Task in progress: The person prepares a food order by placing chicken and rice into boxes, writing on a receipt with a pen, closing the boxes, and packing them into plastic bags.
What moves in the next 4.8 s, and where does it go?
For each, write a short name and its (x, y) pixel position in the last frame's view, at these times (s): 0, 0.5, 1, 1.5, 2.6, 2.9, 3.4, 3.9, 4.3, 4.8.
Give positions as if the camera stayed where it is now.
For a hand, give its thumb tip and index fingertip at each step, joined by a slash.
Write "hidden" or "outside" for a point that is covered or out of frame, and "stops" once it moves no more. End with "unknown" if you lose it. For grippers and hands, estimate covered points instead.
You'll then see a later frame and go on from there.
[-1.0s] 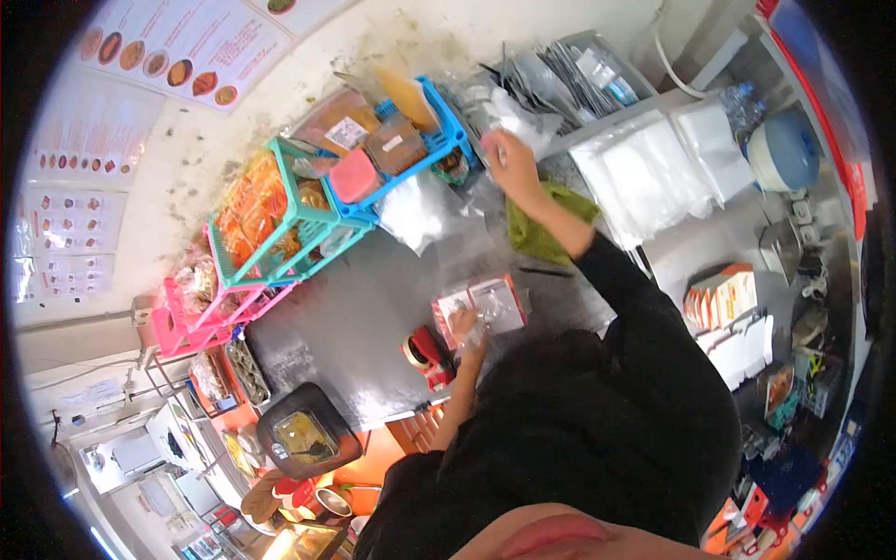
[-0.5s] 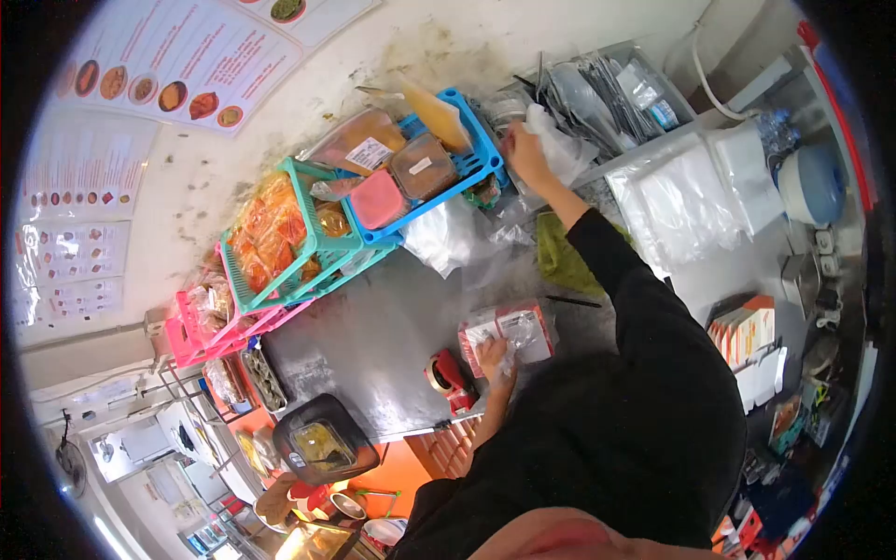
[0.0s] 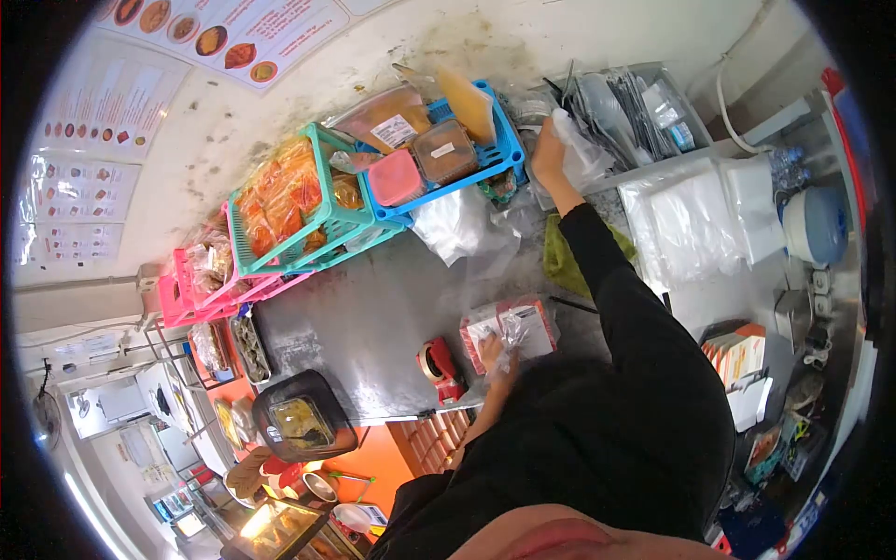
red and white food box: (508, 333) (508, 333) (503, 331) (505, 336) (505, 331) (504, 331) (503, 331) (504, 327) (514, 338) (707, 337)
left hand: (512, 346)/(508, 346) (515, 347)/(508, 345) (495, 337)/(496, 333) (508, 341)/(500, 338) (503, 356)/(501, 347) (502, 353)/(500, 346) (507, 356)/(497, 345) (512, 341)/(497, 326) (483, 371)/(479, 347) (694, 361)/(692, 351)
right hand: (539, 140)/(546, 121) (541, 135)/(569, 131) (518, 335)/(525, 308) (522, 365)/(518, 354) (511, 345)/(537, 328) (513, 353)/(540, 333) (517, 344)/(527, 318) (518, 333)/(517, 309) (493, 365)/(489, 352) (706, 359)/(722, 334)

